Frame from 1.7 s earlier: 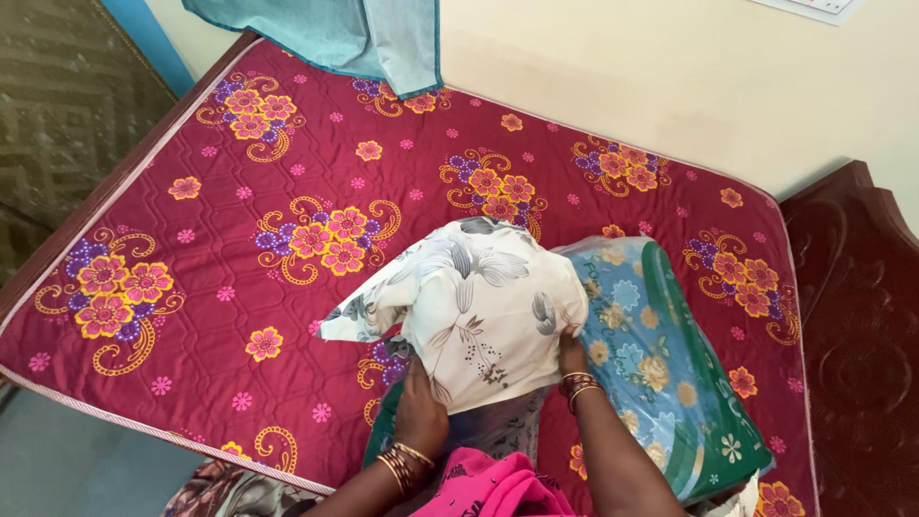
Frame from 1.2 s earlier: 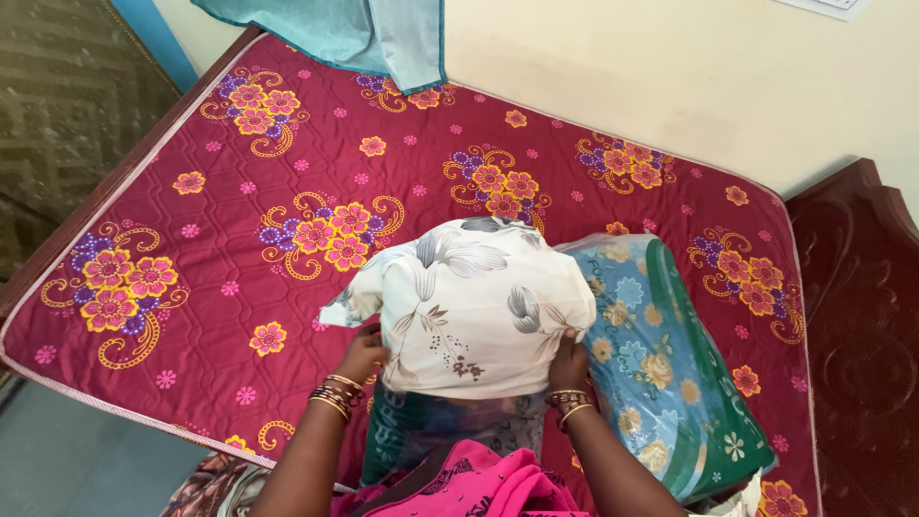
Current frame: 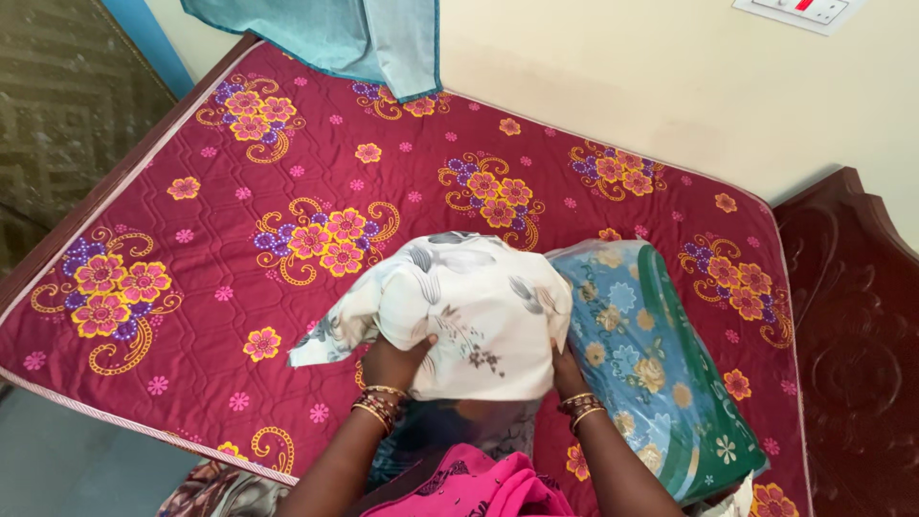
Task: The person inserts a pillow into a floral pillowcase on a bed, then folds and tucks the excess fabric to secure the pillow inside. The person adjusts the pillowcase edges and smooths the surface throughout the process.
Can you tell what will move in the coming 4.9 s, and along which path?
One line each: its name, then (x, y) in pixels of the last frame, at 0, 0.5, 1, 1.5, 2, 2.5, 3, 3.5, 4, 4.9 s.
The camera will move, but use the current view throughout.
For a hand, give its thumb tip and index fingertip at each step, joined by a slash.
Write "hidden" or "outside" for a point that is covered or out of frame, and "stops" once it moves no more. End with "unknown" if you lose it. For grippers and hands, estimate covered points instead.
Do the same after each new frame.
white floral pillowcase: (462, 316) (459, 315) (458, 315) (460, 317) (451, 315) (450, 321) (464, 318) (470, 329) (463, 319) (476, 278)
plastic-wrapped pillow with printed lettering: (459, 414) (458, 415) (457, 416) (455, 421) (459, 417) (460, 426) (452, 424) (451, 430) (448, 420) (463, 392)
left hand: (435, 340)/(396, 332) (431, 356)/(393, 320) (428, 352)/(378, 315) (433, 359)/(369, 323) (440, 361)/(404, 339) (414, 361)/(371, 348) (420, 364)/(403, 343) (416, 377)/(403, 341) (415, 360)/(396, 333) (436, 330)/(416, 309)
right hand: (552, 337)/(549, 326) (548, 319)/(549, 328) (555, 328)/(537, 338) (574, 317)/(543, 318) (543, 260)/(537, 263) (551, 275)/(536, 285) (565, 294)/(556, 284) (572, 288)/(554, 283) (568, 321)/(542, 311) (567, 284)/(573, 269)

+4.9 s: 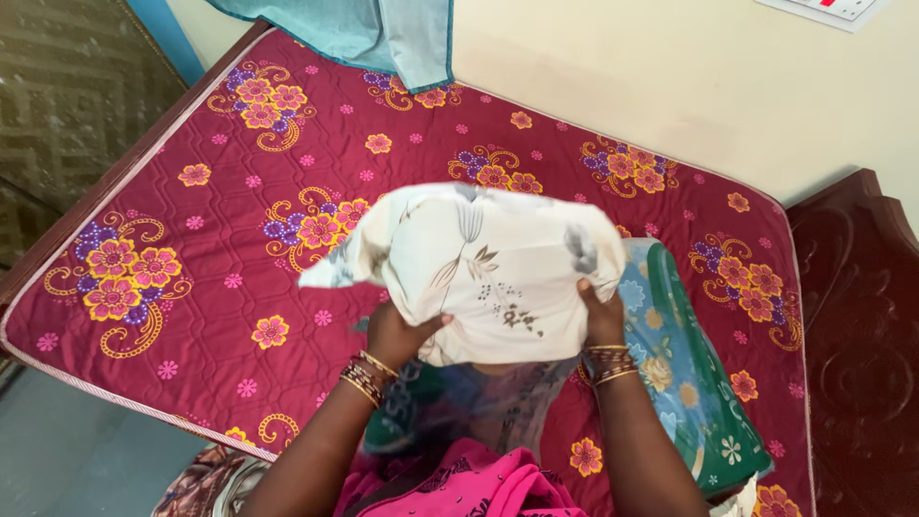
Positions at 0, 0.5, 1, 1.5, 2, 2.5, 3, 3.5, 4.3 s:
white floral pillowcase: (488, 270) (487, 276) (485, 269) (470, 264) (461, 252) (472, 256) (463, 252) (446, 265) (459, 283)
plastic-wrapped pillow with printed lettering: (471, 385) (459, 385) (459, 377) (458, 374) (456, 374) (462, 377) (463, 373) (460, 391) (468, 394)
left hand: (447, 321)/(427, 299) (439, 334)/(418, 299) (426, 344)/(415, 323) (436, 342)/(424, 321) (456, 330)/(447, 303) (455, 348)/(455, 306) (449, 336)/(454, 304) (471, 361)/(429, 319) (445, 368)/(434, 331)
right hand: (581, 280)/(586, 265) (576, 300)/(580, 279) (577, 290)/(584, 270) (525, 315)/(560, 285) (464, 339)/(464, 325) (479, 351)/(470, 339) (480, 347)/(483, 333) (477, 357)/(470, 351) (539, 308)/(536, 292)

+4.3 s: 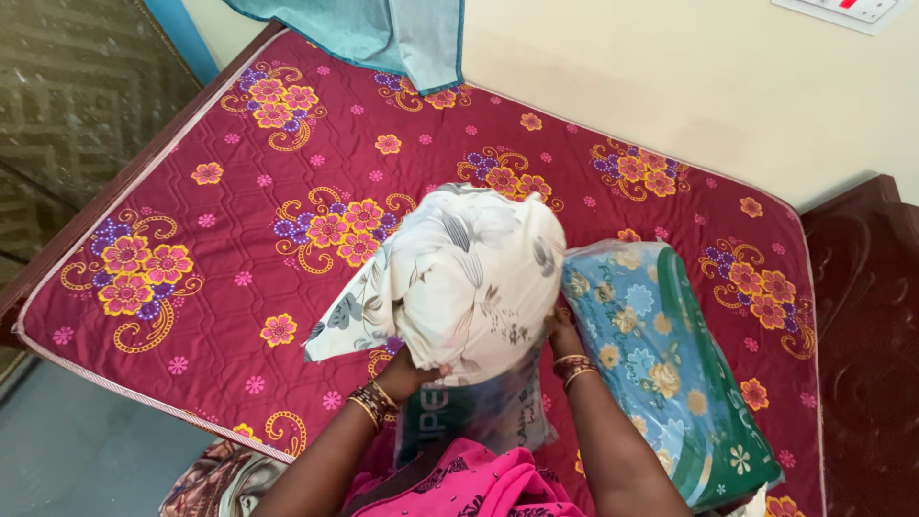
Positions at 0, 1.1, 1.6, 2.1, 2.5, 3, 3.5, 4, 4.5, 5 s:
white floral pillowcase: (462, 284) (452, 284) (438, 272) (450, 222) (449, 228) (447, 234) (444, 236) (426, 234) stops
plastic-wrapped pillow with printed lettering: (471, 395) (466, 399) (468, 385) (477, 370) (472, 363) (474, 364) (483, 369) (465, 376) (473, 371) (474, 373)
left hand: (448, 369)/(437, 332) (485, 365)/(486, 341) (477, 327)/(484, 316) (469, 291)/(470, 286) (464, 291)/(468, 273) (458, 300)/(464, 296) (467, 306)/(470, 302) (473, 305)/(440, 278) (451, 309)/(437, 280) (450, 307)/(444, 283)
right hand: (542, 310)/(540, 294) (498, 342)/(513, 325) (492, 319)/(507, 310) (481, 283)/(504, 276) (474, 293)/(491, 286) (476, 303)/(485, 292) (495, 315)/(522, 297) (468, 315)/(471, 315) (475, 316)/(476, 302) (481, 331)/(485, 345)

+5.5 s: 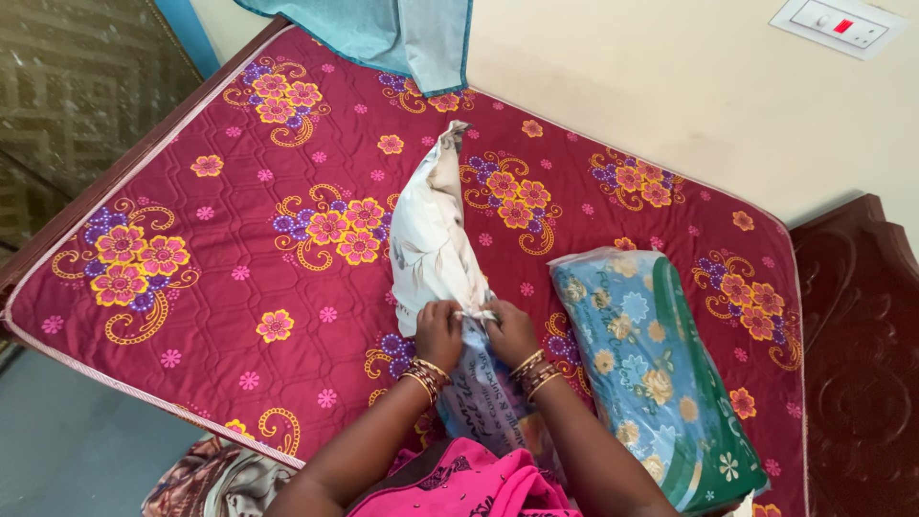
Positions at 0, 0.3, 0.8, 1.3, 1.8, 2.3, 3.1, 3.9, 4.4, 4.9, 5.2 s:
white floral pillowcase: (432, 238) (435, 241) (441, 242) (447, 244) (456, 248) (462, 244) (481, 250) (468, 303) (474, 296) (482, 232) (477, 217)
plastic-wrapped pillow with printed lettering: (474, 373) (475, 376) (477, 374) (477, 376) (481, 376) (479, 369) (475, 378) (463, 399) (451, 405) (466, 378) (444, 345)
left hand: (458, 315)/(455, 310) (455, 320)/(452, 311) (458, 324)/(459, 316) (454, 330)/(459, 322) (450, 351)/(451, 341) (418, 320)/(407, 310) (400, 292)/(405, 300) (435, 340)/(427, 337) (435, 337)/(439, 341) (481, 280)/(474, 286) (497, 286)/(490, 288)
right hand: (487, 318)/(484, 306) (491, 324)/(488, 310) (486, 321)/(477, 298) (484, 332)/(487, 303) (505, 331)/(499, 313) (525, 333)/(521, 318) (569, 336)/(570, 331) (513, 364)/(518, 341) (444, 367)/(443, 343) (484, 307)/(484, 298) (506, 305)/(503, 299)

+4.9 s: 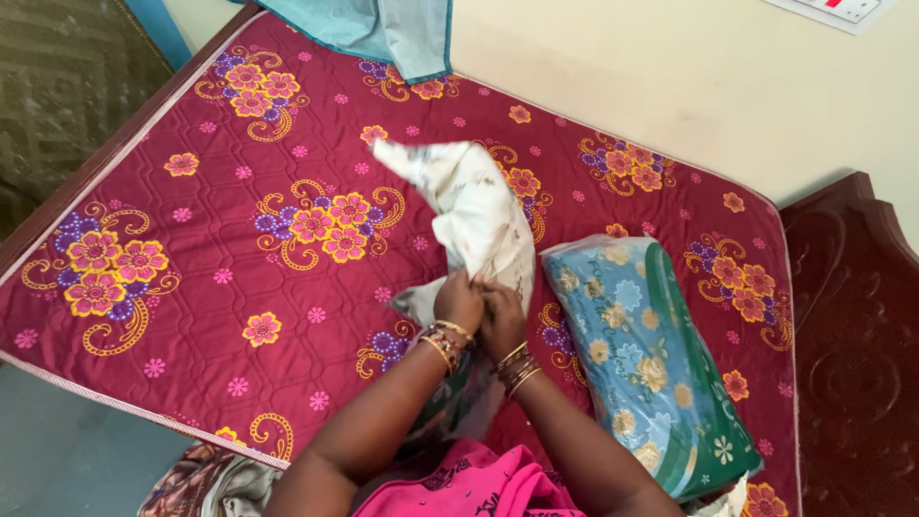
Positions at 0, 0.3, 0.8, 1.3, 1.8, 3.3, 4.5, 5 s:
white floral pillowcase: (478, 227) (473, 211) (479, 223) (466, 227) (470, 228) (448, 229) (436, 234) (478, 183)
plastic-wrapped pillow with printed lettering: (467, 376) (443, 343) (462, 364) (445, 362) (446, 361) (419, 368) (414, 370) (433, 364)
left hand: (478, 276)/(472, 283) (495, 282)/(488, 284) (494, 311)/(481, 295) (457, 314)/(439, 281) (449, 312)/(442, 309) (429, 326)/(395, 296) (411, 330)/(392, 319) (425, 311)/(414, 287)
right hand: (483, 304)/(482, 295) (505, 301)/(502, 295) (502, 304)/(501, 294) (476, 321)/(477, 318) (472, 322)/(471, 312) (442, 348)/(446, 338) (453, 339)/(451, 328) (517, 289)/(499, 286)

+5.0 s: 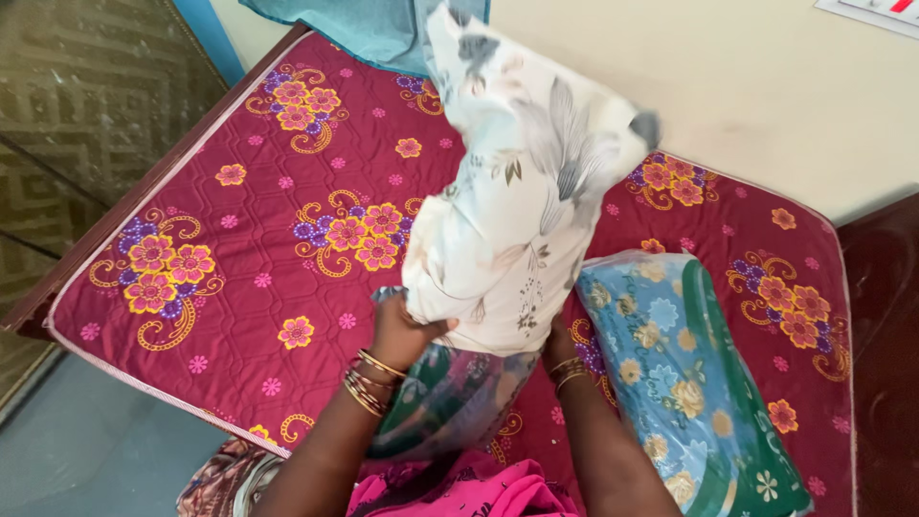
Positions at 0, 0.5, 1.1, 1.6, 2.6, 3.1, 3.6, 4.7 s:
white floral pillowcase: (510, 194) (497, 209) (493, 255) (492, 252) (475, 259) (479, 260) (481, 209) (443, 281)
plastic-wrapped pillow with printed lettering: (459, 373) (479, 360) (483, 382) (487, 380) (475, 404) (474, 403) (491, 346) (465, 400)
left hand: (453, 321)/(443, 296) (405, 273)/(398, 258) (434, 334)/(435, 320) (488, 320)/(478, 326) (484, 346)/(477, 340) (492, 341)/(487, 329) (466, 293)/(459, 281) (434, 377)/(434, 328)
right hand: (547, 301)/(529, 297) (562, 289)/(558, 283) (532, 309)/(535, 305) (522, 318)/(523, 316) (493, 339)/(493, 341) (504, 342)/(508, 335) (498, 296)/(511, 275) (484, 368)/(481, 363)

